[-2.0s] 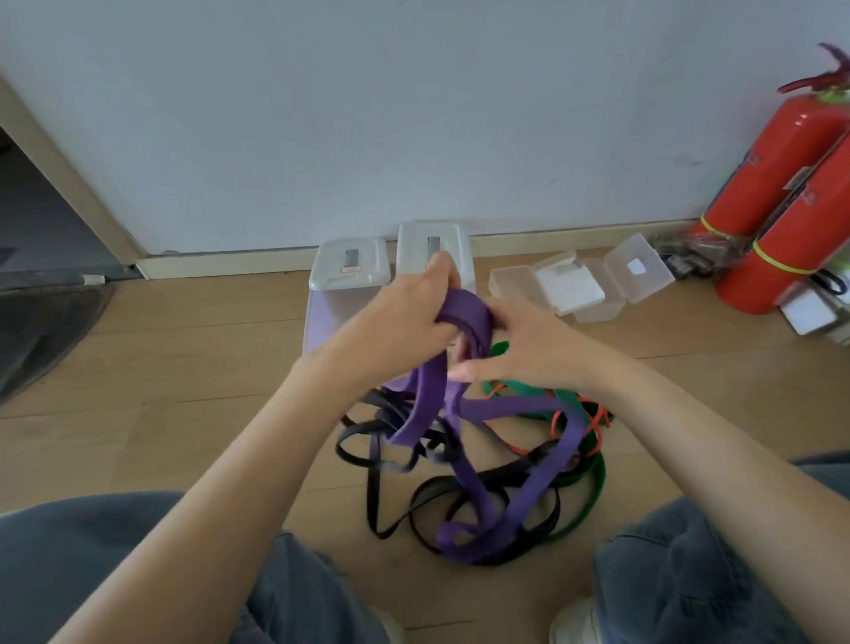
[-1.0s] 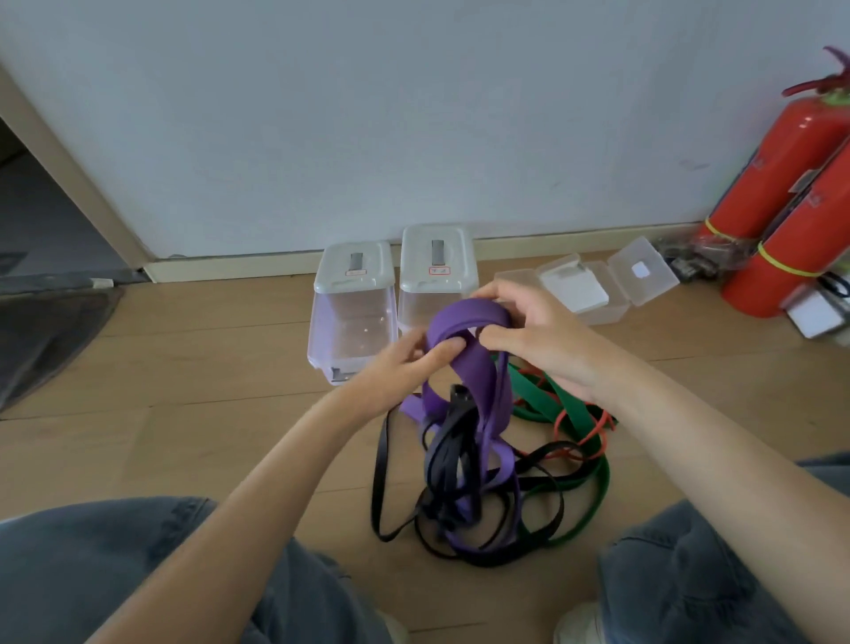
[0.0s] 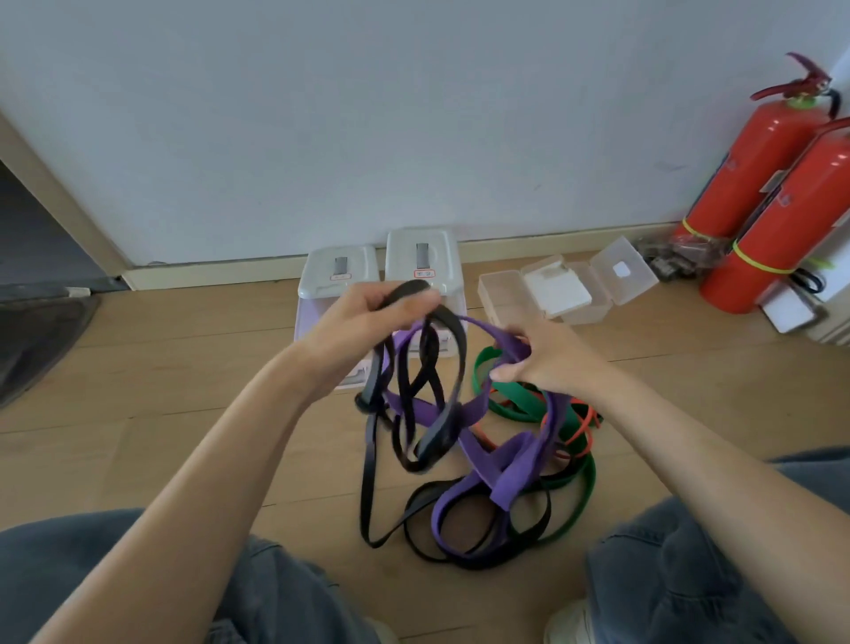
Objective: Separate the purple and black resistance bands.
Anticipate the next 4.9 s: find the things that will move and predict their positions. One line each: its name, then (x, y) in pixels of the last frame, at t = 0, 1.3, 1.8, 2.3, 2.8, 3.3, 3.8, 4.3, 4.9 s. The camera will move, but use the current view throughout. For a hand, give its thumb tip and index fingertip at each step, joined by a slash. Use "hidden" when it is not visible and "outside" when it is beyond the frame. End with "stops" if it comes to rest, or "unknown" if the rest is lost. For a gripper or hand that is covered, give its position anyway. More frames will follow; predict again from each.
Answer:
purple resistance band: (498, 438) (487, 414) (486, 409) (468, 435) (454, 436) (464, 439) (466, 440) (473, 437) (461, 426)
thin knotted black resistance band: (412, 378) (387, 361) (438, 336) (434, 336) (447, 356) (420, 380) (443, 355) (453, 339) (444, 334)
left hand: (447, 292)/(451, 320) (443, 266)/(447, 263) (416, 332)/(405, 327) (423, 273)/(435, 268) (423, 383)/(425, 380) (451, 338)/(464, 333) (425, 325)/(428, 320) (411, 283)/(421, 281) (401, 292)/(419, 293)
right hand: (486, 372)/(493, 355) (462, 377)/(473, 306) (510, 284)/(505, 281) (471, 374)/(469, 347) (491, 263)/(495, 272) (451, 361)/(441, 344) (468, 334)/(459, 321) (495, 263)/(493, 301) (463, 292)/(451, 287)

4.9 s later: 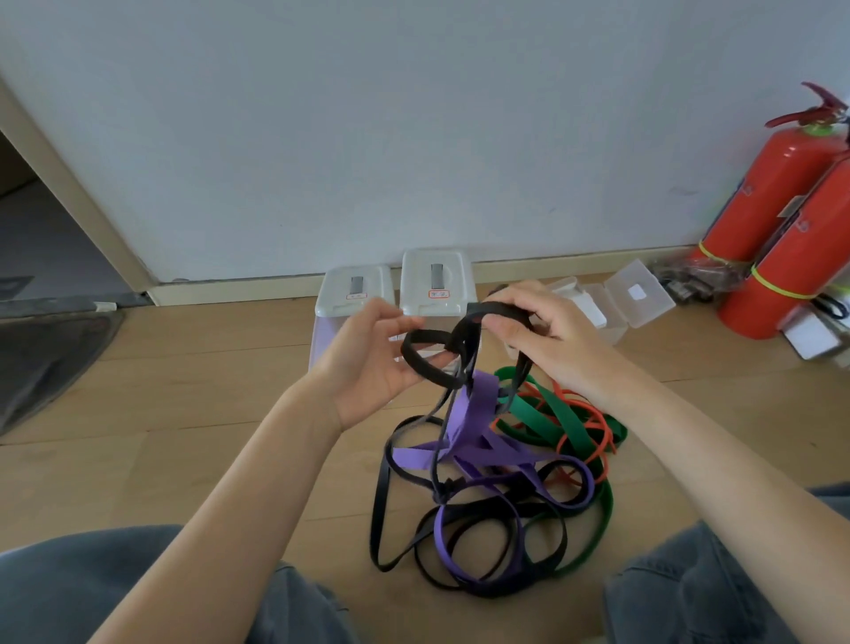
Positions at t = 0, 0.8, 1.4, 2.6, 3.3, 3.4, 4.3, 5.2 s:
purple resistance band: (478, 451) (480, 475) (480, 491) (479, 473) (497, 438) (500, 442) (487, 471) (480, 467)
thin knotted black resistance band: (462, 359) (438, 399) (489, 403) (435, 420) (470, 353) (482, 352) (439, 396) (444, 347)
left hand: (420, 316)/(437, 317) (439, 309)/(427, 309) (486, 419)/(483, 396) (453, 366)/(466, 376) (413, 386)/(403, 336) (455, 394)/(445, 323) (441, 367)/(447, 364) (378, 319)/(380, 325)
right hand: (481, 318)/(470, 313) (445, 372)/(440, 374) (511, 307)/(506, 309) (471, 379)/(470, 355) (511, 298)/(486, 294) (499, 293)/(474, 290) (511, 358)/(518, 324) (532, 373)/(528, 365)

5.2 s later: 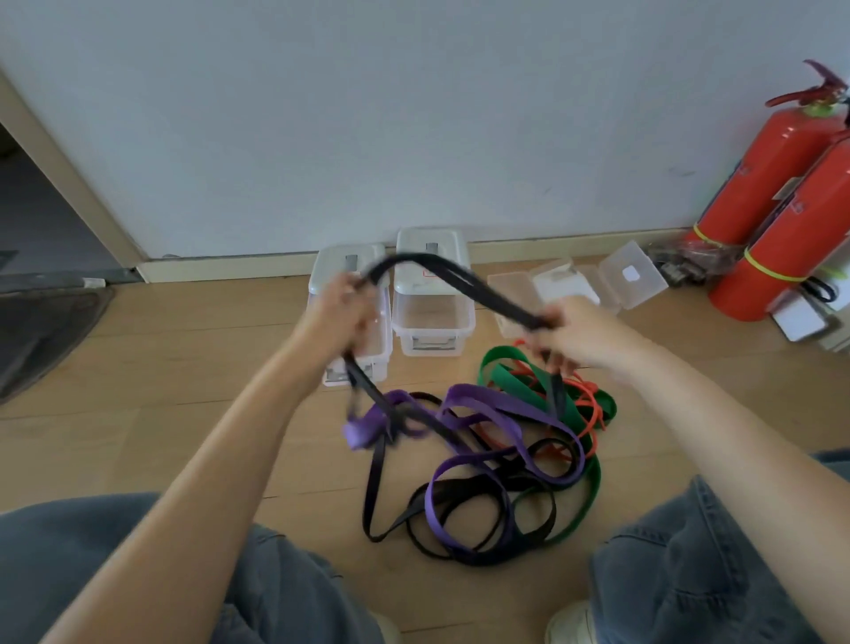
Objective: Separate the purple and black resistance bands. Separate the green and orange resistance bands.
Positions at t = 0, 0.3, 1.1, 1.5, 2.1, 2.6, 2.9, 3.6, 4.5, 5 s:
purple resistance band: (471, 438) (443, 439) (466, 453) (459, 444) (457, 438) (454, 467) stops
thin knotted black resistance band: (438, 319) (434, 373) (420, 371) (428, 364) (424, 358) (424, 332) (450, 370) (240, 439) (248, 467) (248, 467)
left hand: (372, 290)/(374, 296) (457, 329)/(452, 327) (441, 332)/(442, 328) (436, 295)/(441, 292) (362, 280)/(362, 272) (442, 291)/(431, 243) (452, 428)/(452, 427) (216, 396)/(213, 397) (334, 450)/(333, 446) (420, 487)/(408, 445)
right hand: (525, 345)/(521, 338) (450, 352)/(441, 337) (450, 392)/(443, 331) (438, 371)/(455, 378) (476, 370)/(498, 369) (464, 296)/(456, 289) (519, 216)/(525, 203) (271, 456)/(280, 446) (400, 447)/(398, 444) (441, 428)/(458, 428)

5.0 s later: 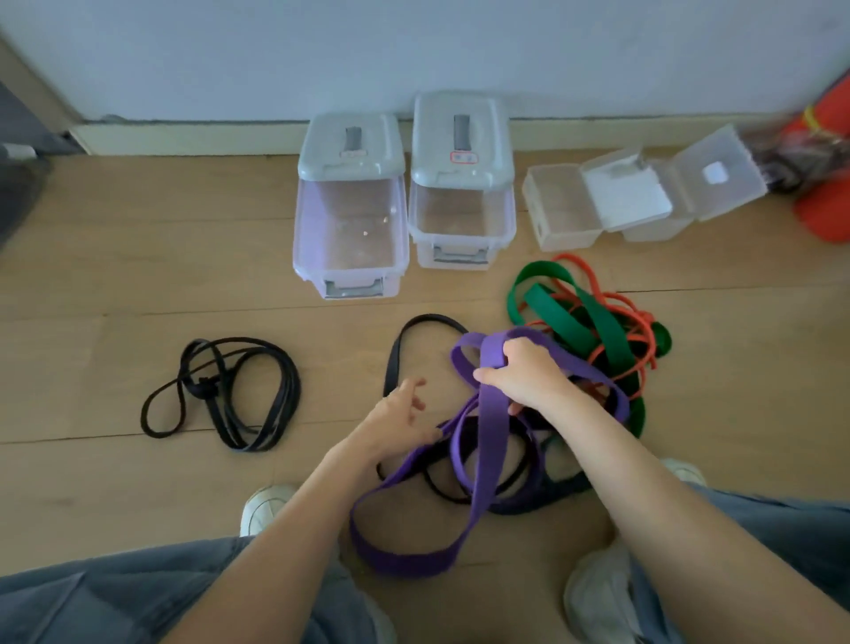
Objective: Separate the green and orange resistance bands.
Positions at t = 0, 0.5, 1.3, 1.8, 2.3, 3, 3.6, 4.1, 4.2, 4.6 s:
purple resistance band: (491, 412) (637, 356) (473, 444) (521, 367) (420, 384) (548, 316) (715, 383) outside outside (696, 373)
left hand: (443, 433)/(427, 381) (637, 438)/(611, 381) (506, 384)/(508, 328) (432, 392)/(422, 344) (432, 186)/(431, 132) (554, 421)/(539, 367) (749, 299)/(784, 269) outside outside (736, 399)/(712, 372)
right hand: (475, 368)/(494, 368) outside (483, 451)/(490, 374) (618, 283)/(612, 274) (396, 477)/(387, 455) (553, 235)/(580, 175) (775, 326)/(801, 335) outside outside (732, 395)/(748, 371)

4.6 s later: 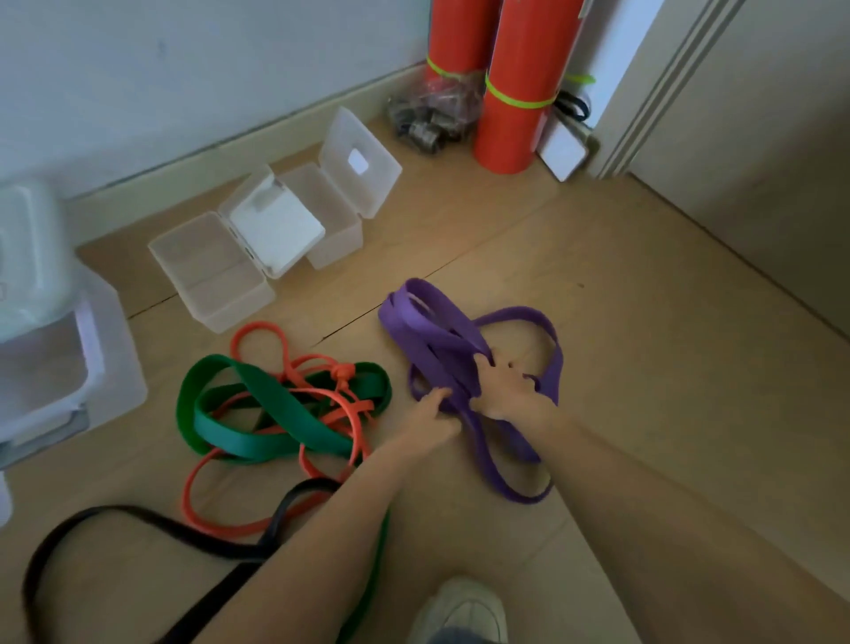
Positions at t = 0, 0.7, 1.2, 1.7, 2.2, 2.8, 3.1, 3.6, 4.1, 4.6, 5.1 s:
purple resistance band: (458, 365) (469, 378) stops
wide black resistance band: (186, 551) outside hidden hidden outside hidden hidden hidden hidden hidden hidden
orange resistance band: (286, 425) (286, 425) (286, 425) (286, 425) (286, 425) (286, 425) (286, 425) (286, 425) (286, 425) (253, 465) outside
green resistance band: (279, 418) (279, 418) (279, 418) (279, 418) (279, 418) (279, 418) (279, 418) (279, 418) (279, 418) (279, 418) outside
left hand: (458, 418)/(439, 388) outside outside/(36, 631) outside outside outside outside outside outside outside/(129, 575) unknown
right hand: (467, 401)/(477, 360) (266, 587)/(251, 530) outside unknown

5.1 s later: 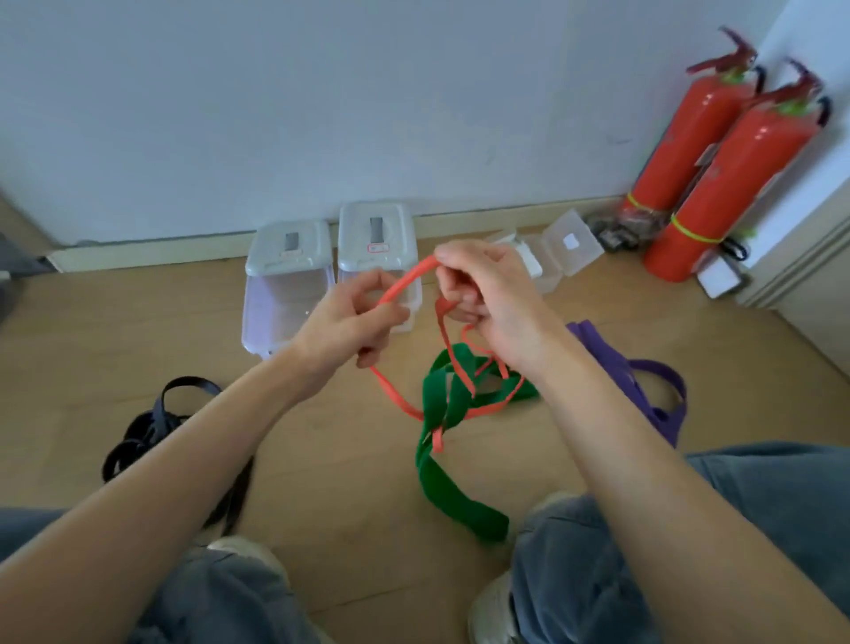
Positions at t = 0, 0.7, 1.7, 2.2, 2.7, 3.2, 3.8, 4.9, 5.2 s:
orange resistance band: (445, 345) (418, 336) (432, 241) (395, 357) (412, 369) (400, 335) (403, 379) (430, 325) (415, 341)
green resistance band: (454, 425) (420, 404) (425, 366) (406, 434) (407, 441) (391, 415) (373, 433) (393, 472) (409, 433)
left hand: (412, 314)/(398, 306) (363, 322)/(357, 331) (366, 177)/(379, 178) (409, 321)/(392, 336) (402, 379)/(402, 379) (404, 321)/(399, 335) (410, 356)/(401, 360) (391, 384)/(385, 379) (421, 345)/(404, 324)
right hand: (425, 251)/(450, 292) (445, 292)/(446, 300) (488, 156)/(476, 151) (399, 344)/(414, 305) (416, 288)/(418, 300) (458, 355)/(472, 322) (409, 355)/(413, 352) (475, 231)/(469, 238) (432, 355)/(416, 255)

